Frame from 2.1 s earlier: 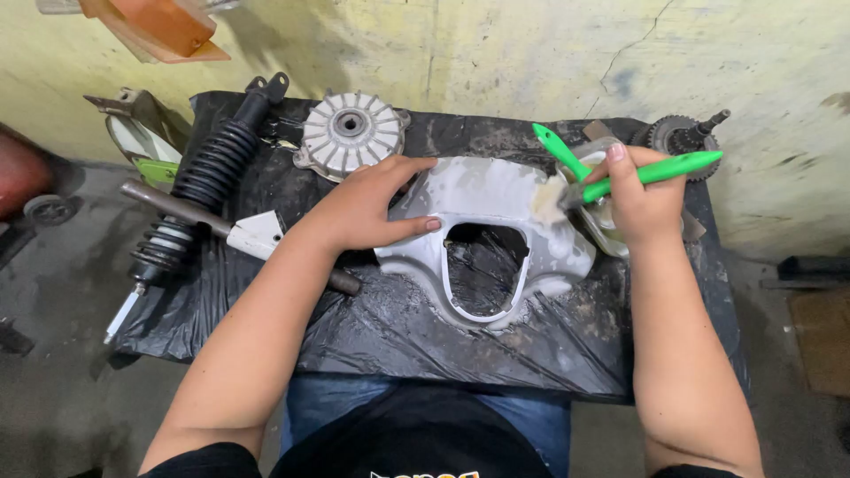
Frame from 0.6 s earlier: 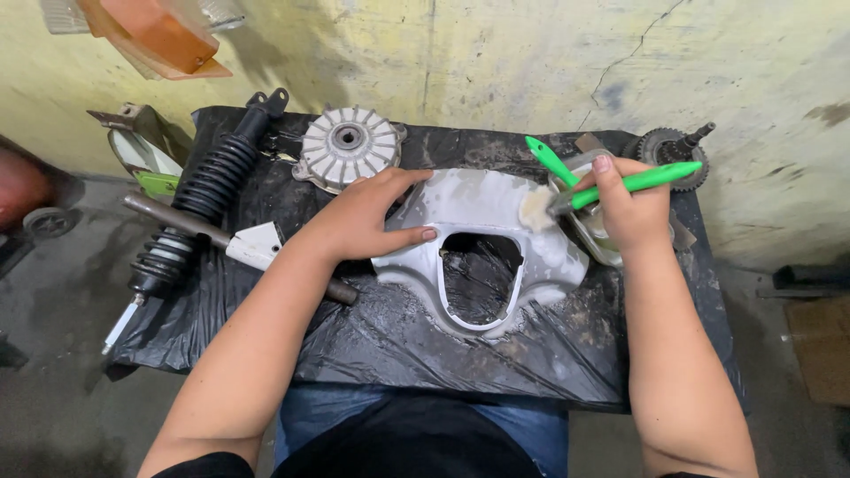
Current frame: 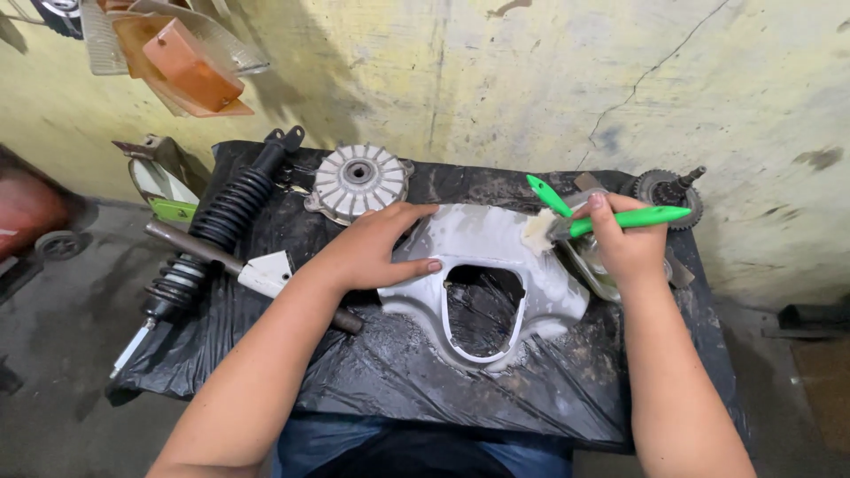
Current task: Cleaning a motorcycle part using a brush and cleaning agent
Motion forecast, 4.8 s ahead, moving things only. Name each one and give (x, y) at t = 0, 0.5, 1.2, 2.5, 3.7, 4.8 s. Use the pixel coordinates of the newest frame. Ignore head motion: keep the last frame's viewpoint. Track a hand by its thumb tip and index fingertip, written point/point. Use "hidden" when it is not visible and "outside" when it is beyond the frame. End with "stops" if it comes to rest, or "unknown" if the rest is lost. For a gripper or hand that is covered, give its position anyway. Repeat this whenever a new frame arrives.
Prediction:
green-handled paintbrush: (606, 223) (608, 230) (600, 228) (602, 229) (607, 230) (627, 247)
right hand: (591, 195)/(576, 217) (592, 203)/(575, 230) (584, 203)/(572, 224) (587, 203)/(575, 227) (594, 205)/(573, 231) (608, 214)/(606, 254)

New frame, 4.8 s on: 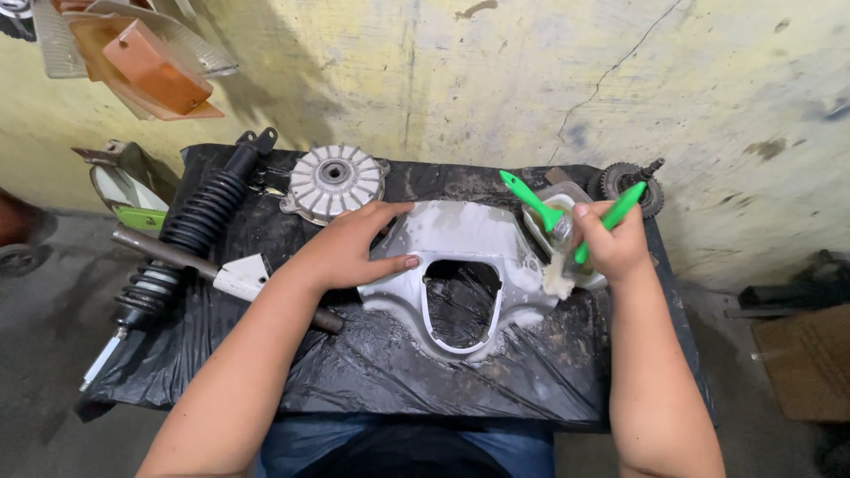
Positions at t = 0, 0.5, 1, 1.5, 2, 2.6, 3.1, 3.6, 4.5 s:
green-handled paintbrush: (595, 236) (573, 233) (590, 258) (560, 297) (476, 258) (521, 161) (522, 179) (500, 206) (518, 186)
left hand: (410, 263)/(412, 206) (412, 264)/(414, 206) (411, 264)/(414, 206) (412, 265)/(412, 207) (411, 267)/(411, 207) (412, 265)/(410, 205) (423, 234)/(412, 209) (429, 238)/(417, 208) (424, 284)/(425, 202)
right hand: (576, 206)/(576, 244) (571, 206)/(546, 231) (592, 228)/(568, 237) (551, 291)/(557, 264) (472, 265)/(467, 263) (519, 151)/(511, 163) (516, 179)/(499, 185) (484, 201)/(473, 219) (499, 186)/(490, 193)

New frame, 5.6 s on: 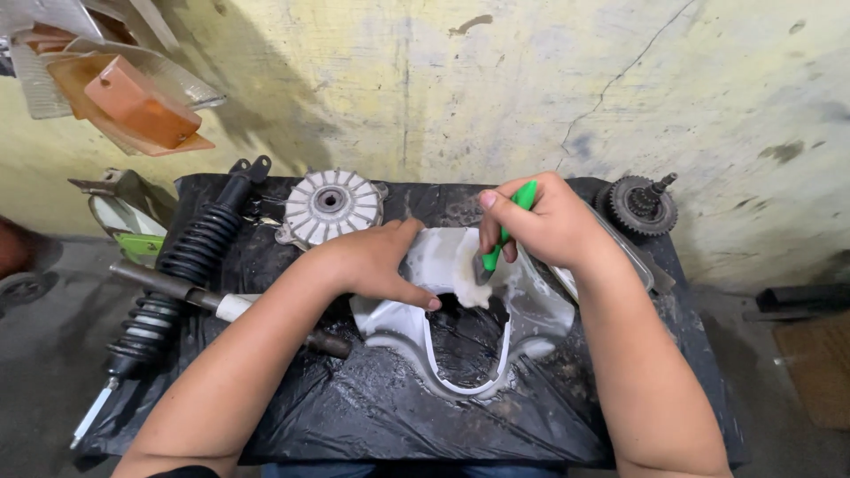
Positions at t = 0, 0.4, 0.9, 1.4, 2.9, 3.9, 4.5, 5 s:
green-handled paintbrush: (499, 242) (513, 207) (518, 208) (545, 206) (510, 219) (507, 221) (506, 220) (531, 215)
right hand: (482, 202)/(485, 244) (505, 161)/(501, 204) (505, 161)/(502, 205) (570, 157)/(546, 208) (500, 187)/(494, 218) (498, 186)/(496, 221) (498, 186)/(494, 221) (515, 167)/(516, 200)

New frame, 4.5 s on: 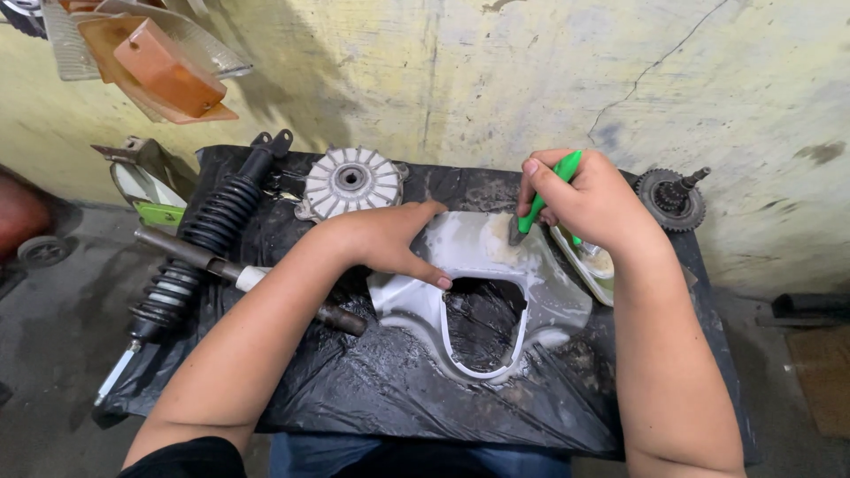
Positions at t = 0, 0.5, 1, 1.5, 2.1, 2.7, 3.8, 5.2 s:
green-handled paintbrush: (534, 207) (558, 203) (503, 202) (548, 199) (545, 198) (542, 201) (537, 207) (491, 216)
left hand: (450, 287)/(442, 210) (453, 287)/(442, 212) (451, 288)/(443, 212) (452, 289)/(442, 212) (452, 287)/(444, 211) (435, 289)/(443, 212) (426, 288)/(438, 210) (428, 288)/(439, 213)
right hand: (528, 171)/(521, 207) (545, 153)/(543, 187) (507, 164)/(490, 190) (538, 155)/(526, 186) (538, 154)/(526, 189) (530, 170)/(529, 203) (533, 164)/(521, 199) (486, 188)/(473, 215)

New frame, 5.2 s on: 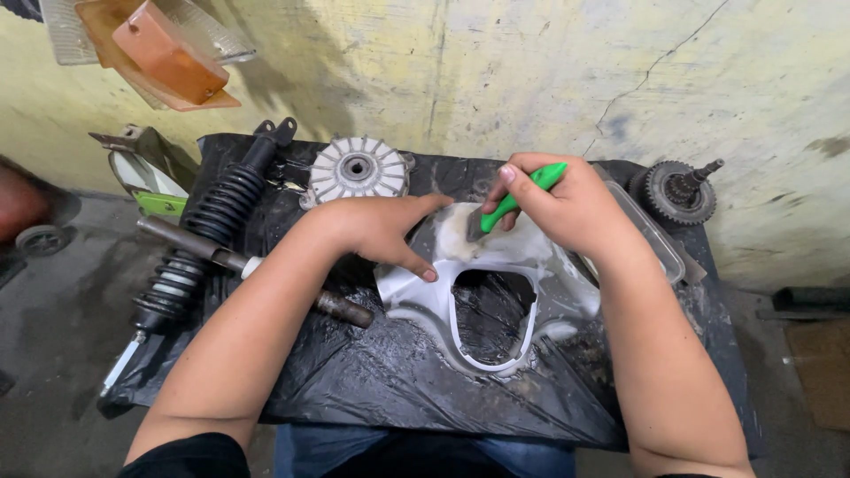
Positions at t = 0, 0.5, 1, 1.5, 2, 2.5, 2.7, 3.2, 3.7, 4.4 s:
green-handled paintbrush: (505, 206) (498, 204) (519, 202) (559, 192) (525, 189) (500, 205) (540, 196) (493, 191) (524, 182) (521, 205)
right hand: (500, 177)/(486, 205) (489, 170)/(474, 202) (512, 160)/(500, 198) (553, 137)/(546, 186) (532, 137)/(513, 180) (501, 157)/(487, 200) (539, 130)/(526, 187) (499, 150)/(488, 182) (535, 131)/(515, 174) (517, 161)/(505, 203)

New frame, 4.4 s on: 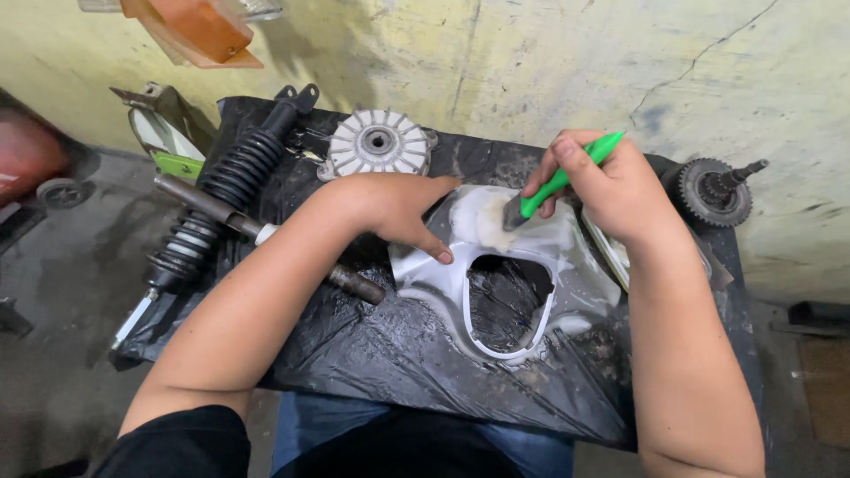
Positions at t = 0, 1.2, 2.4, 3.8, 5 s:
green-handled paintbrush: (549, 187) (509, 179) (563, 168) (585, 182) (568, 164)
left hand: (451, 259)/(454, 183) (458, 266)/(446, 198) (454, 266)/(448, 187) stops
right hand: (549, 139)/(532, 184) (500, 161)/(495, 178) (551, 145)/(558, 167) (581, 128)/(566, 171) (581, 109)/(557, 150)

